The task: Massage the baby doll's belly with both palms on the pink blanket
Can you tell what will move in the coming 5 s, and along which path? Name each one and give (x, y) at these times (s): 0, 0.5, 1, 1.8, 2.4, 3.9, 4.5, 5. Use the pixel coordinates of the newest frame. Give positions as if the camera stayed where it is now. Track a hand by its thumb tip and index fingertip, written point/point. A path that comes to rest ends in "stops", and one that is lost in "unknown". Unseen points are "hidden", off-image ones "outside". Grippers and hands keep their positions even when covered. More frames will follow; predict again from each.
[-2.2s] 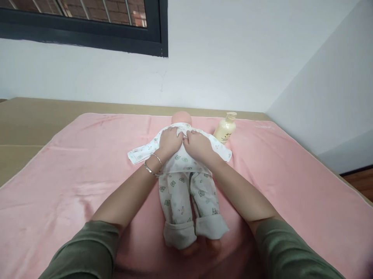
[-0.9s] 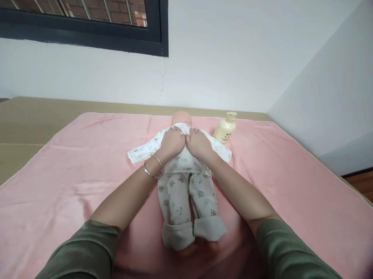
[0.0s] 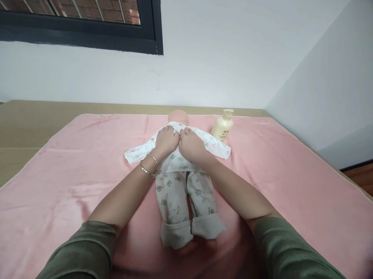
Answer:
left hand: (175, 131)/(174, 132) (178, 133)/(176, 132) (182, 138)/(180, 136) unknown
right hand: (181, 137)/(179, 131) (184, 134)/(186, 129) (184, 131)/(186, 124) (184, 131)/(184, 128) (182, 134)/(182, 128) (183, 134)/(184, 125) (185, 131)/(185, 124) (184, 133)/(182, 126)

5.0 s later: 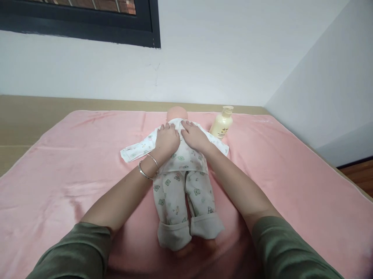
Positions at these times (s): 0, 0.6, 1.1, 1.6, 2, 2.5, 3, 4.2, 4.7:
right hand: (182, 130)/(180, 123) (179, 135)/(178, 130) (181, 132)/(182, 125) (183, 127)/(183, 126) (181, 134)/(181, 132) (181, 128)/(180, 128) stops

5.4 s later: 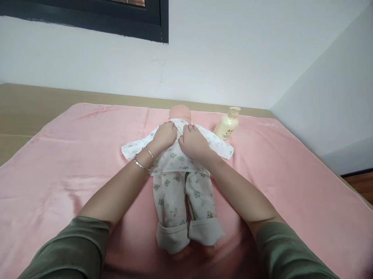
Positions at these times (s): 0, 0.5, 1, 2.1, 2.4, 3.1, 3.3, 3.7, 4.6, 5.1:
left hand: (174, 126)/(175, 130) (177, 131)/(182, 131) (178, 128)/(179, 129) (177, 127)/(180, 129) (176, 127)/(179, 129) (177, 128)/(179, 129) (180, 132)/(181, 132) (176, 127)/(178, 129) (178, 131)/(178, 129) (178, 133)/(178, 135)

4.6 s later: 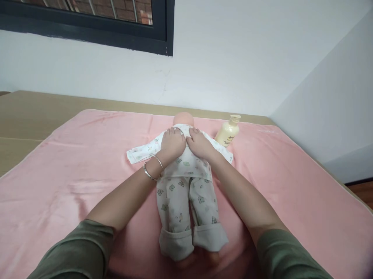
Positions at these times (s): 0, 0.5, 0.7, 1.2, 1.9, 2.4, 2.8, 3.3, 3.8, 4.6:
left hand: (181, 137)/(180, 135) (181, 139)/(181, 141) (179, 133)/(179, 136) (179, 133)/(181, 128) (178, 131)/(180, 131) (178, 133)/(180, 131) (175, 131)/(178, 128) (221, 105)/(225, 104) (222, 115)/(226, 110) (214, 134)/(223, 124)
right hand: (188, 136)/(189, 129) (188, 136)/(190, 131) (186, 140)/(187, 135) (186, 134)/(185, 126) (186, 135)/(184, 128) (186, 135)/(184, 128) (189, 137)/(183, 129) (234, 117)/(235, 97) (227, 121)/(224, 114) (226, 121)/(225, 112)

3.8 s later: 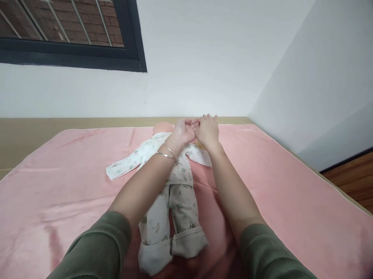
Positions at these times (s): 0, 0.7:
left hand: (193, 121)/(197, 116) (172, 141)/(186, 130)

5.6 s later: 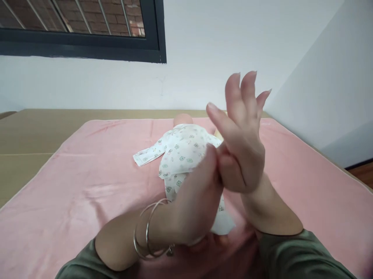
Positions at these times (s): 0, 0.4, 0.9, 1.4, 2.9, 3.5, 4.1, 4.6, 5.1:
left hand: (210, 129)/(254, 133) (181, 131)/(183, 128) (180, 135)/(182, 129) (181, 135)/(182, 130) (181, 134)/(179, 129) (182, 138)/(184, 136) (186, 139)/(187, 139) (182, 135)/(183, 135) (183, 134)/(185, 137)
right hand: (228, 151)/(195, 103) (193, 137)/(188, 123) (187, 137)/(194, 129) (189, 135)/(191, 128) (187, 138)/(189, 129) (187, 135)/(188, 134) stops

